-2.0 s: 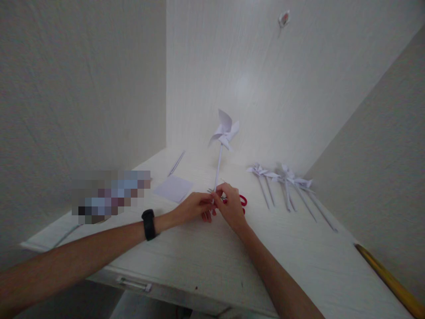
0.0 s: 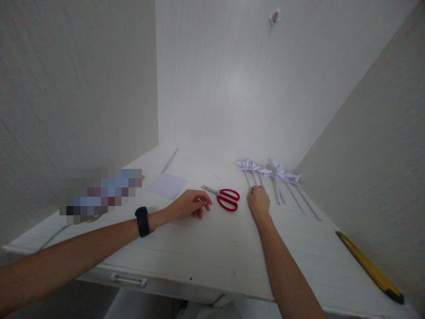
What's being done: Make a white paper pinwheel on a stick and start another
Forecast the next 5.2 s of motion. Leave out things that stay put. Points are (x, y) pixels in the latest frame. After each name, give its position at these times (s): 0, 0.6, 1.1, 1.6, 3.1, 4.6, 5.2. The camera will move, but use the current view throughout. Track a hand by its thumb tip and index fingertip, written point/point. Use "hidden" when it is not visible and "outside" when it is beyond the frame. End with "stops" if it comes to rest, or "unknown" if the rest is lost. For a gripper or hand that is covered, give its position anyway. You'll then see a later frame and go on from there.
white paper pinwheel on a stick: (245, 173) (251, 174) (250, 174) (252, 175) (253, 177) (253, 177) (247, 173)
left hand: (209, 203)/(211, 205) (209, 203)/(211, 206) (209, 203)/(211, 206) (209, 203)/(211, 205) (171, 177)/(170, 161) (169, 182)/(165, 168) (197, 179)/(206, 169)
right hand: (254, 192)/(252, 191) (261, 193)/(259, 192) (260, 193)/(259, 190) (263, 194)/(260, 191) (230, 187)/(227, 186) (238, 186)/(235, 186) (265, 193)/(259, 190)

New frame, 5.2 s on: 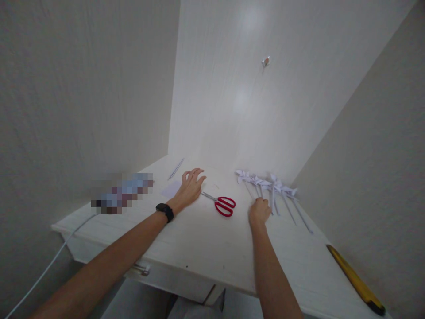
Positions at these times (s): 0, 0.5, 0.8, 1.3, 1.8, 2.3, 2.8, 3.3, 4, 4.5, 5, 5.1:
white paper pinwheel on a stick: (245, 183) (219, 180) (219, 181) (211, 182) (206, 181) (210, 176) (207, 175) (199, 175) (195, 174) (194, 174) (200, 172) (200, 172)
left hand: (199, 185)/(207, 177) (190, 176)/(190, 169) (195, 181)/(197, 171) (194, 176)/(193, 174) (191, 176)/(190, 177) (196, 176)/(190, 169) (195, 175)/(187, 169) (190, 173)/(190, 177) (184, 171)/(187, 177) (184, 171)/(187, 177) (189, 175)/(188, 176) (189, 175)/(186, 175)
right hand: (261, 202)/(256, 200) (246, 193)/(242, 191) (246, 193)/(242, 191) (239, 192)/(236, 191) (236, 192)/(233, 190) (237, 191)/(235, 189) (232, 192)/(230, 191) (226, 195)/(224, 193) (220, 198)/(219, 196) (220, 198)/(219, 196) (222, 196)/(222, 194) (223, 196)/(222, 194)

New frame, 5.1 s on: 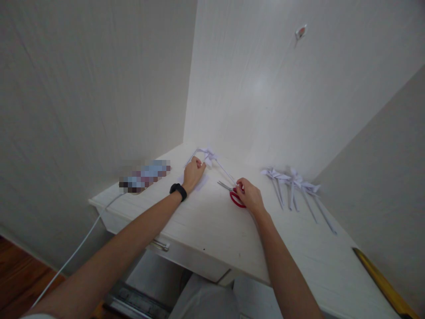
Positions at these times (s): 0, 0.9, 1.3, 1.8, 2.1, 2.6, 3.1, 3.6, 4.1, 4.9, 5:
white paper pinwheel on a stick: (215, 161) (214, 161) (213, 162) (208, 163) (208, 164) (207, 164) (206, 164) (206, 163) (206, 164) (215, 163) (215, 163)
left hand: (204, 164)/(201, 164) (208, 166)/(209, 159) (207, 169)/(211, 160) (207, 169)/(206, 164) (205, 167)/(204, 163) (203, 166)/(203, 165) (202, 164)/(202, 163) (202, 163)/(200, 163) stops

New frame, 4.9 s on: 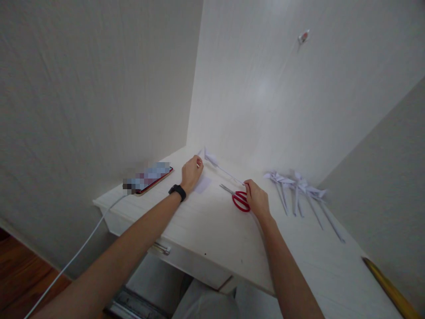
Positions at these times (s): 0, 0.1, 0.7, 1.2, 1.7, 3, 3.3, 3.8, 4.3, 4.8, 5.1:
white paper pinwheel on a stick: (218, 166) (217, 166) (214, 167) (215, 166) (219, 168) (223, 168) (221, 169) (218, 169) (226, 165) (268, 173) (267, 182)
left hand: (201, 163)/(202, 162) (201, 162)/(201, 163) (206, 164)/(207, 166) (206, 164)/(207, 164) (208, 165)/(209, 163) (210, 167)/(213, 159) (209, 162)/(209, 159) (210, 161)/(208, 159) (210, 162)/(210, 159) (209, 165)/(209, 163) (208, 166)/(209, 165)
right hand: (246, 185)/(244, 185) (246, 185)/(243, 185) (245, 186)/(242, 186) (246, 187)/(243, 187) (247, 187)/(245, 188) (247, 187)/(247, 189) (243, 187)/(244, 190) (242, 188)/(242, 192) (248, 186)/(248, 188) (281, 194)/(278, 194) (283, 205)/(287, 200)

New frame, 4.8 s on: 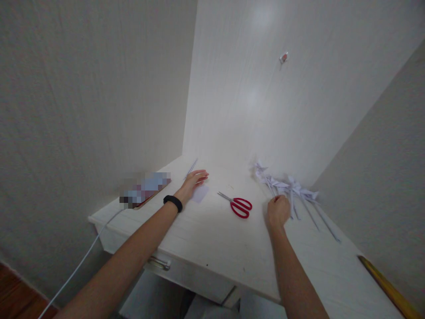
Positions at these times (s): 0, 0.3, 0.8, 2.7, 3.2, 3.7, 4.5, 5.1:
white paper pinwheel on a stick: (264, 178) (263, 187) stops
thin white paper stick: (191, 168) (191, 168) (191, 168) (191, 168) (191, 168) (191, 168) (197, 171) (201, 173)
left hand: (207, 174)/(206, 171) (206, 174)/(206, 173) (200, 181)/(202, 179) (197, 181)/(194, 180) (197, 180)/(194, 180) (196, 179)/(194, 179) (187, 179)/(189, 175) (186, 176)/(187, 174)
right hand: (277, 199)/(275, 198) (280, 209)/(283, 204) (282, 208)/(285, 202) unknown

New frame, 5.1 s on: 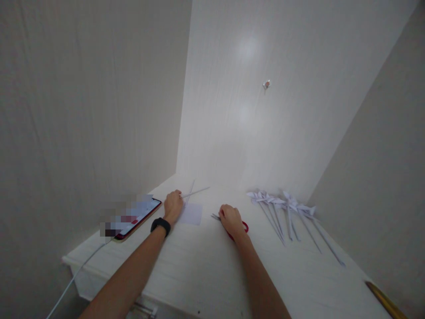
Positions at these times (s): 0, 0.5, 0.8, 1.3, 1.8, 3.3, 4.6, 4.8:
square white paper sheet: (191, 214) (191, 214) (194, 217) (196, 213) (198, 199) (213, 200) (217, 197) (214, 198)
left hand: (179, 198)/(180, 194) (200, 210)/(201, 206) (197, 206)/(198, 204) (191, 198)/(190, 200) (189, 190)/(187, 192) (204, 194)/(203, 196) (205, 199)/(205, 201) (206, 200)/(206, 202)
right hand: (222, 211)/(221, 213) (220, 213)/(219, 214) (219, 212)/(218, 215) (220, 212)/(219, 215) (219, 210)/(217, 214) (222, 203)/(225, 212) (228, 202)/(227, 189) (225, 205)/(221, 189)

